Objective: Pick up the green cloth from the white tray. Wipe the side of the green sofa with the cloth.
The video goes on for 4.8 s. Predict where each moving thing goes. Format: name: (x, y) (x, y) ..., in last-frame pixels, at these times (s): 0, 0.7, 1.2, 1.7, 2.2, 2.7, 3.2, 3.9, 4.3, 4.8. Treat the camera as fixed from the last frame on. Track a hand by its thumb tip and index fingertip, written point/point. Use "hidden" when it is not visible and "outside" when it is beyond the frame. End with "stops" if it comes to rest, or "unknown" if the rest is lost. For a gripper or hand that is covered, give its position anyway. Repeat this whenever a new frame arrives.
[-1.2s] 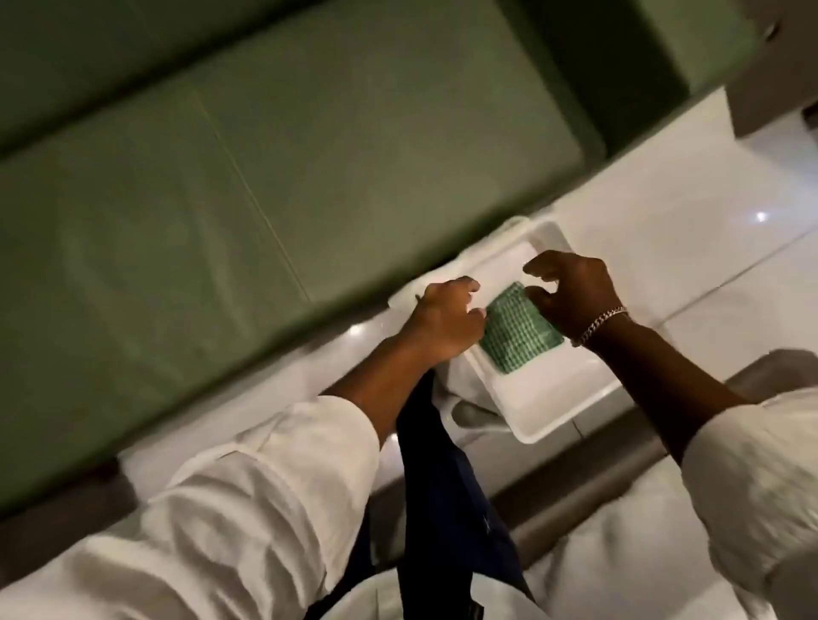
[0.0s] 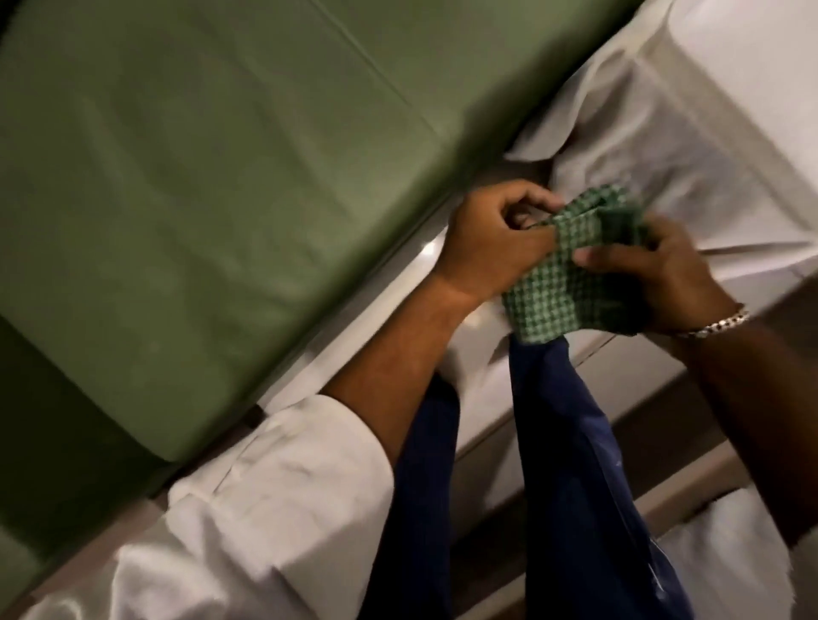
green checkered cloth: (575, 271) (423, 326) (391, 282) (397, 274) (407, 274) (421, 261) (419, 264) (434, 246) (422, 259) (415, 266)
left hand: (547, 233)/(553, 213) (346, 330)/(363, 293) (354, 327)/(373, 290) (341, 317)/(372, 285) (344, 300)/(383, 270) (384, 305)/(419, 265) (395, 289)/(429, 248) (396, 290)/(430, 243) (381, 307)/(412, 260) (362, 325)/(392, 279)
right hand: (573, 261)/(572, 230) (422, 321)/(428, 308) (381, 280)/(401, 262) (374, 274)/(406, 261) (378, 272)/(414, 255) (393, 253)/(426, 239) (393, 258)/(422, 243) (412, 239)/(441, 222) (395, 253)/(425, 233) (389, 256)/(414, 233)

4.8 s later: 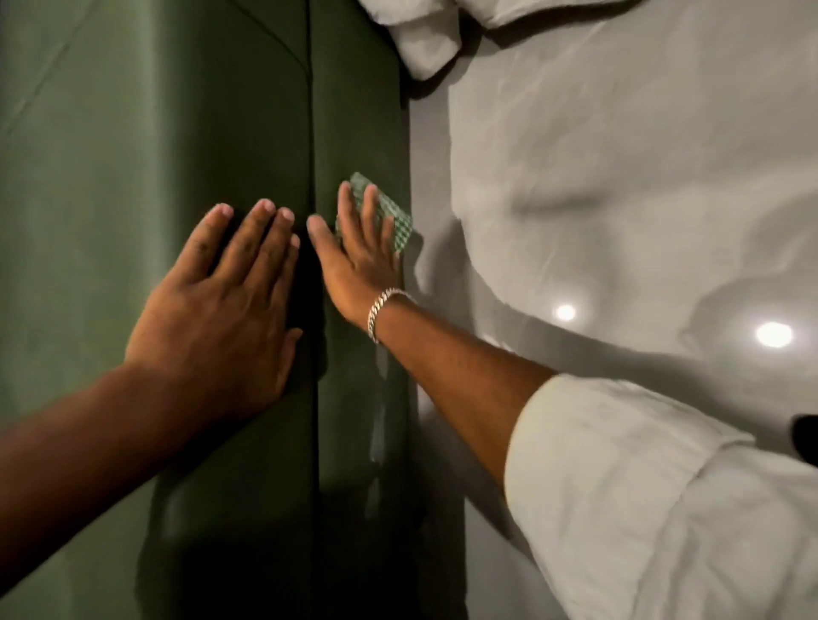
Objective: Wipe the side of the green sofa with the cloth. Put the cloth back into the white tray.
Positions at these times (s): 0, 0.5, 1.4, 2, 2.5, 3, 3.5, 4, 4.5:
green checkered cloth: (374, 215) (376, 268) (372, 374) (390, 416) (392, 499) (389, 548) (379, 328) (388, 210) hidden
left hand: (308, 323)/(289, 217) (311, 348)/(290, 244) (312, 473)/(294, 364) (296, 523)/(277, 417) (313, 527)/(295, 414) (306, 500)/(292, 394) (320, 392)/(309, 289) (324, 263)/(328, 224) unknown
right hand: (311, 224)/(343, 188) (325, 286)/(358, 241) (327, 405)/(360, 349) (353, 442)/(384, 395) (353, 532)/(390, 476) (351, 578)/(392, 516) (361, 371)/(369, 308) (388, 233)/(392, 184) unknown

